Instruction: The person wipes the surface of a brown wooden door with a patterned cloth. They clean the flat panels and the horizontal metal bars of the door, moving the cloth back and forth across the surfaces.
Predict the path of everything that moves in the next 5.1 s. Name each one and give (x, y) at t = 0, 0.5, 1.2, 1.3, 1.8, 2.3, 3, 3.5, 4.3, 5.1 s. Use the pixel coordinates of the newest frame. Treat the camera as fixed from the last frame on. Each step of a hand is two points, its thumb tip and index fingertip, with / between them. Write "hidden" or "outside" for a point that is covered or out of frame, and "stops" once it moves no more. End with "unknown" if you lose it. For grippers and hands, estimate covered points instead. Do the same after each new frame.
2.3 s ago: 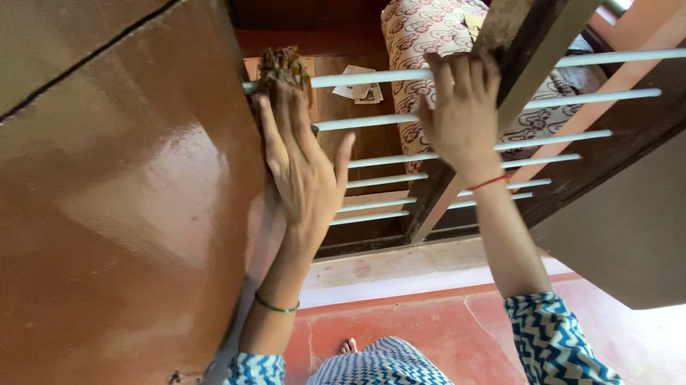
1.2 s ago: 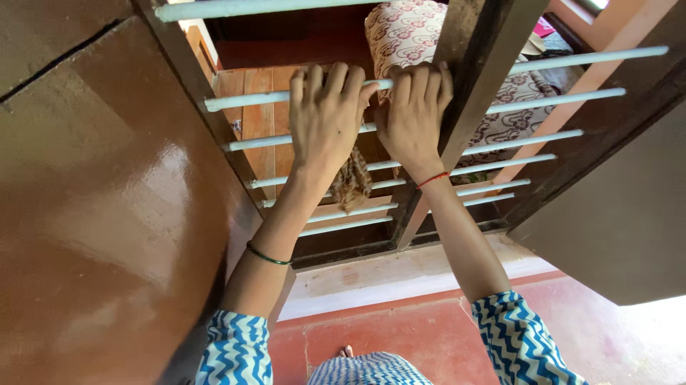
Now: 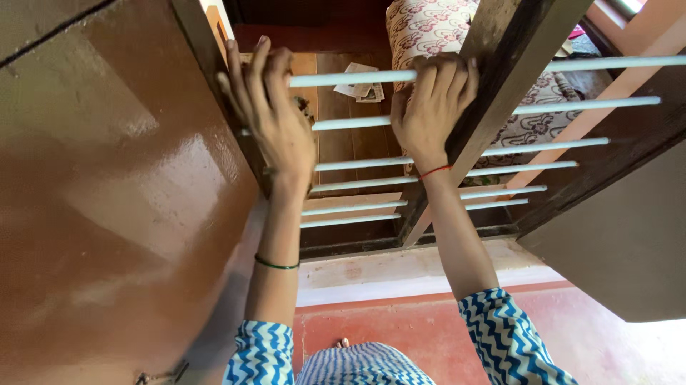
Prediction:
brown patterned cloth: (297, 112) (356, 171) (272, 152) (296, 128) (314, 126) (320, 154) (379, 120) (313, 210) (418, 148) (425, 85)
left hand: (276, 71)/(281, 47) (375, 76)/(344, 67) (324, 49)/(296, 44) (372, 67)/(353, 46) (311, 135)/(274, 106) (296, 136)/(272, 112) (297, 137)/(286, 107) (317, 155)/(294, 126) (295, 144)/(281, 112) (301, 140)/(285, 115)
right hand: (404, 93)/(417, 69) (404, 95)/(417, 67) (402, 96)/(415, 66) (399, 94)/(413, 64) (302, 102)/(308, 54) (300, 79)/(299, 60) (379, 98)/(366, 68) (270, 124)/(231, 72) (473, 73)/(475, 49) (419, 90)/(453, 37)

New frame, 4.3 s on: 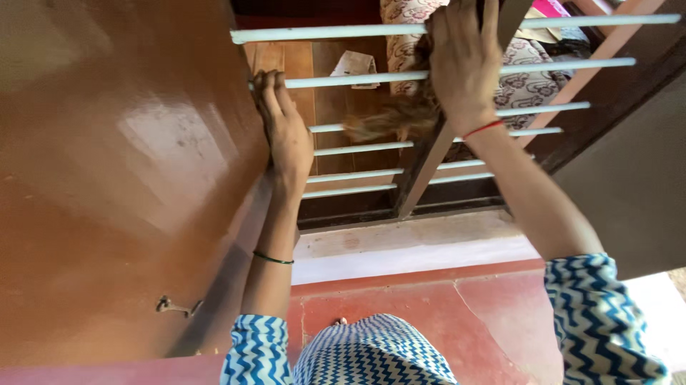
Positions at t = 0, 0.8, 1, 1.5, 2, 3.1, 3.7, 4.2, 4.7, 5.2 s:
brown patterned cloth: (407, 112) (412, 51) (423, 40) (303, 80) (279, 79) (322, 135) (380, 110) (327, 102) (373, 127) (382, 89)
left hand: (292, 111)/(279, 77) (298, 104)/(283, 80) (298, 104)/(290, 78) (309, 112)/(299, 92) (336, 134)/(321, 114) (305, 16)/(292, 38) (393, 18)/(365, 56) (307, 8)/(297, 51) (406, 25)/(381, 32) (375, 81)/(363, 113)
right hand: (456, 39)/(457, 16) (407, 57)/(437, 2) (432, 48)/(450, 2) (279, 88)/(266, 22) (415, 53)/(412, 41) (396, 57)/(393, 37) (400, 63)/(404, 40) (398, 58)/(403, 39) (398, 57)/(407, 41) (402, 54)/(398, 28)

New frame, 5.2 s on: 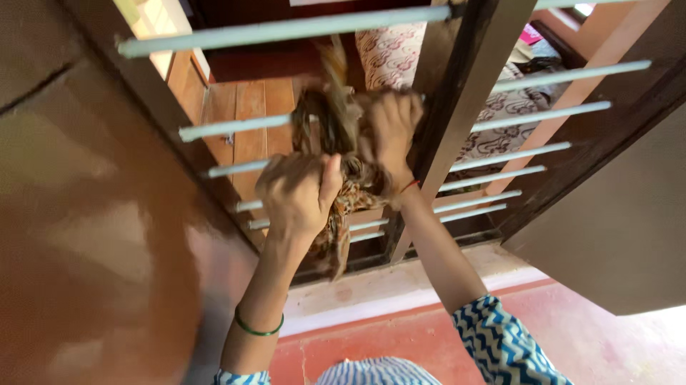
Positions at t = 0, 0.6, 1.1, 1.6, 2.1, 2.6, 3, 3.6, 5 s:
brown patterned cloth: (341, 160) (338, 181) (389, 114) (274, 136) (274, 137) (271, 173) (296, 156) (277, 179) (190, 121)
left hand: (330, 157)/(325, 183) (280, 145)/(272, 146) (296, 187)/(271, 153) (294, 205)/(241, 166) (271, 133)/(225, 115) (359, 116)/(332, 87) (284, 108)/(261, 106) (348, 112)/(338, 102) (247, 217)/(212, 171)
right hand: (365, 116)/(359, 91) (377, 154)/(371, 137) (358, 118)/(352, 88) (322, 102)/(315, 81) (365, 86)/(369, 111) (354, 97)/(367, 101) (354, 91)/(360, 109) (352, 93)/(357, 102) (176, 157)/(172, 98)

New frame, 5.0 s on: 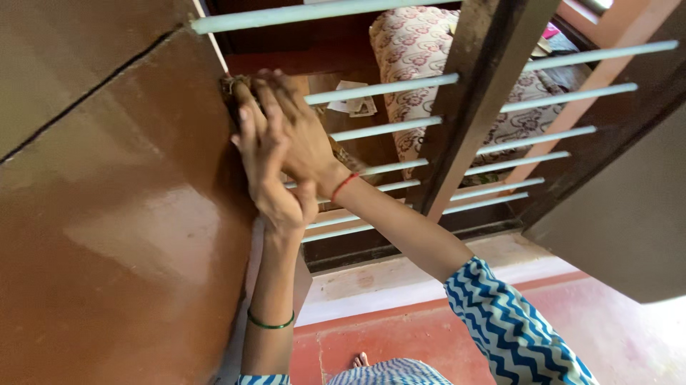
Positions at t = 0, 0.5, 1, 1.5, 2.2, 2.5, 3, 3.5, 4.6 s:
brown patterned cloth: (252, 96) (271, 104) (401, 137) (322, 115) (421, 145) (440, 129) (330, 115) (413, 153) (390, 163)
left hand: (310, 178)/(282, 136) (320, 170)/(287, 129) (302, 143)/(301, 102) (293, 144)/(289, 107) (292, 146)/(293, 101) (311, 161)/(294, 101) (295, 157)/(292, 104) (348, 162)/(340, 138) (405, 159)/(408, 130)
right hand: (235, 130)/(240, 73) (277, 108)/(266, 72) (407, 93)/(430, 81) (312, 135)/(298, 98) (442, 132)/(449, 145) (442, 120)/(489, 93) (336, 147)/(326, 98) (412, 157)/(417, 139) (423, 158)/(427, 137)

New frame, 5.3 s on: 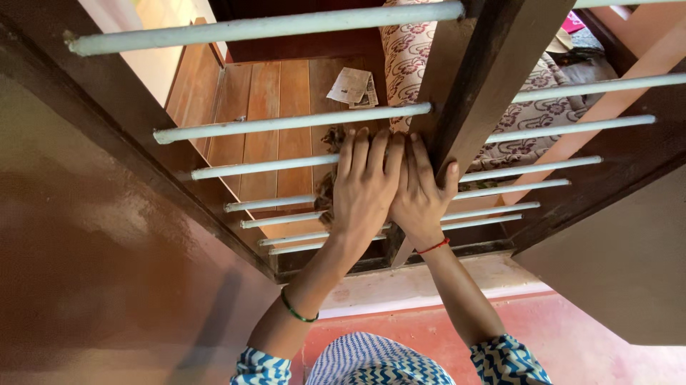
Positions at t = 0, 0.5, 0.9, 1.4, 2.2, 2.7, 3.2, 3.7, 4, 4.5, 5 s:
brown patterned cloth: (332, 176) (289, 186) (344, 190) (274, 181) (252, 190) (246, 198) (317, 194) (234, 174) (249, 171) (309, 178) (275, 179)
left hand: (379, 164)/(385, 139) (275, 175)/(269, 143) (337, 173)/(338, 141) (288, 171)/(287, 140) (223, 148)/(213, 133) (221, 199)/(227, 193) (311, 172)/(330, 188) (234, 164)/(211, 157) (313, 159)/(258, 145) (332, 157)/(322, 138) (259, 145)/(250, 140)
right hand: (394, 166)/(404, 140) (386, 165)/(391, 133) (359, 166)/(365, 143) (355, 163)/(362, 143) (356, 168)/(358, 140) (354, 168)/(357, 138) (357, 166)/(360, 139) (355, 171)/(362, 136) stops

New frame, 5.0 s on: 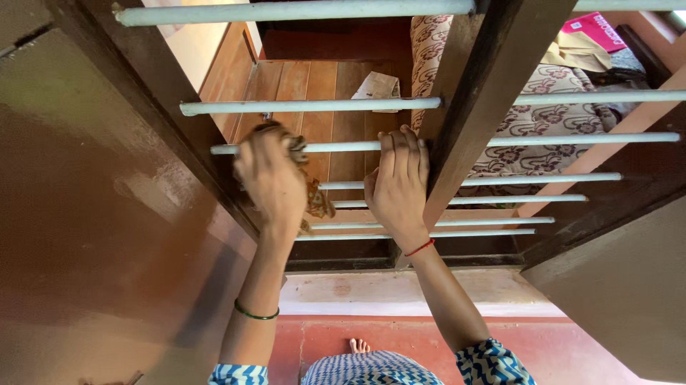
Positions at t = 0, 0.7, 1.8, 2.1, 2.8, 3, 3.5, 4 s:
brown patterned cloth: (298, 171) (275, 198) (265, 160) (318, 170) (292, 144) (273, 174) (364, 159) (366, 157)
left hand: (287, 137)/(279, 132) (259, 136)/(252, 135) (277, 141)/(279, 130) (379, 156)/(375, 134) (316, 161)/(297, 121) (248, 142)/(238, 125) (251, 137)/(243, 144) (255, 135)/(246, 142)
right hand: (379, 171)/(386, 132) (380, 172)/(386, 132) (380, 171)/(387, 131) (378, 166)/(390, 133) (295, 184)/(305, 142) (267, 175)/(276, 134) (381, 150)/(379, 126) (385, 153)/(384, 124)

